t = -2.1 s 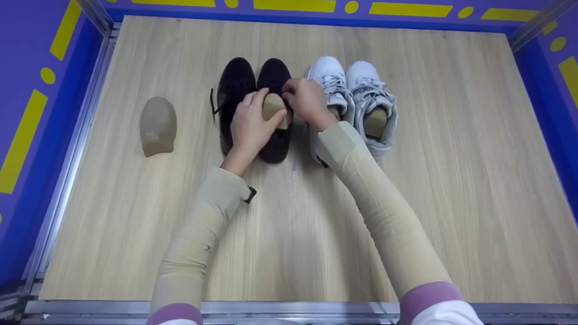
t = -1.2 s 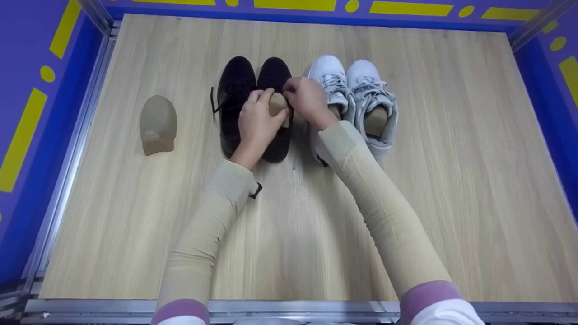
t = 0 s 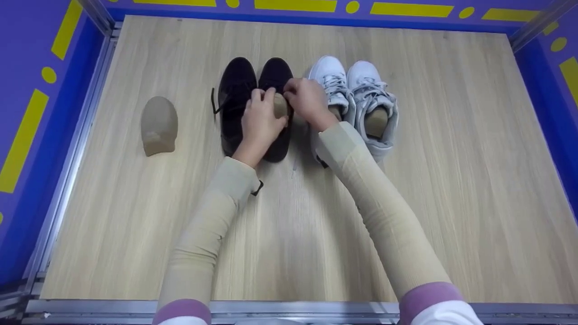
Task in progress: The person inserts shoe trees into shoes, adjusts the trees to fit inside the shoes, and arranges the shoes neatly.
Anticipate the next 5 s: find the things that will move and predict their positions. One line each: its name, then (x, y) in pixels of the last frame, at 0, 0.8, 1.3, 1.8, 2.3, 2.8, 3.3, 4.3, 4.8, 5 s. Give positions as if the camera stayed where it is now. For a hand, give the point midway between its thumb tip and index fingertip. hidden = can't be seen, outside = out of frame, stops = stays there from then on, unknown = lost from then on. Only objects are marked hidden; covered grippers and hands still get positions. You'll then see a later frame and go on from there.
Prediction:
left hand: (283, 107) (284, 109) (284, 112) (282, 111) (281, 112) (280, 111) (280, 112) (278, 108) (266, 107) (255, 108)

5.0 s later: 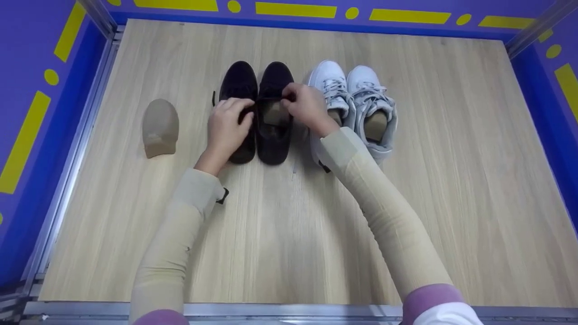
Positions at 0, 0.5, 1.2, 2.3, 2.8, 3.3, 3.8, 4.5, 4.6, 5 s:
tan shoe tree: (160, 128) (160, 128) (160, 128) (161, 123) (160, 123) (163, 121) (172, 115) (198, 119) (201, 120) (209, 124)
left hand: (256, 111) (226, 113) (188, 121) (172, 133) (165, 137) (166, 136) (172, 129) (194, 131) (196, 131) (201, 134)
right hand: (286, 103) (263, 101) (248, 107) (248, 108) (249, 105) (250, 105) stops

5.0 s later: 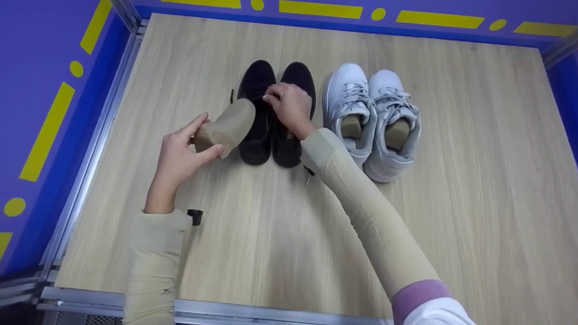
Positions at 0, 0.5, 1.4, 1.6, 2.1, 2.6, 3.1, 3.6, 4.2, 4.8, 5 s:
tan shoe tree: (228, 127) (238, 131) (250, 124) (254, 122) (255, 121) (257, 119) (260, 118) (259, 115) (258, 115) (257, 107) (258, 108)
left hand: (218, 134) (228, 136) (245, 124) (252, 122) (252, 119) (253, 114) (260, 112) (266, 110) (264, 112) (263, 101) (265, 104)

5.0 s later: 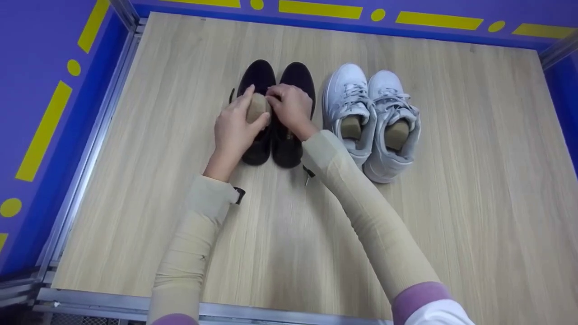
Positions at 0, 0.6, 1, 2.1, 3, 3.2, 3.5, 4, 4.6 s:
left hand: (264, 104) (265, 109) (265, 110) (265, 113) (261, 112) stops

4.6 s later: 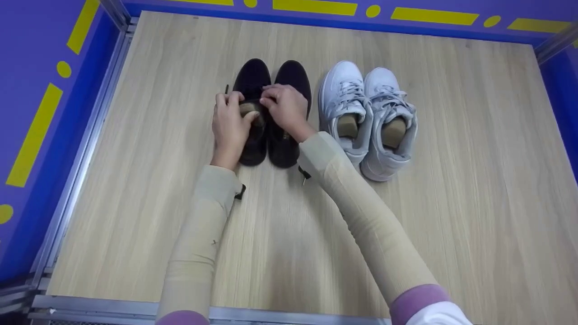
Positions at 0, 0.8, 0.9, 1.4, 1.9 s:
left hand: (254, 110) (253, 111) (253, 110) (230, 95) (221, 84)
right hand: (264, 104) (265, 110) (266, 109) (277, 99) (320, 92)

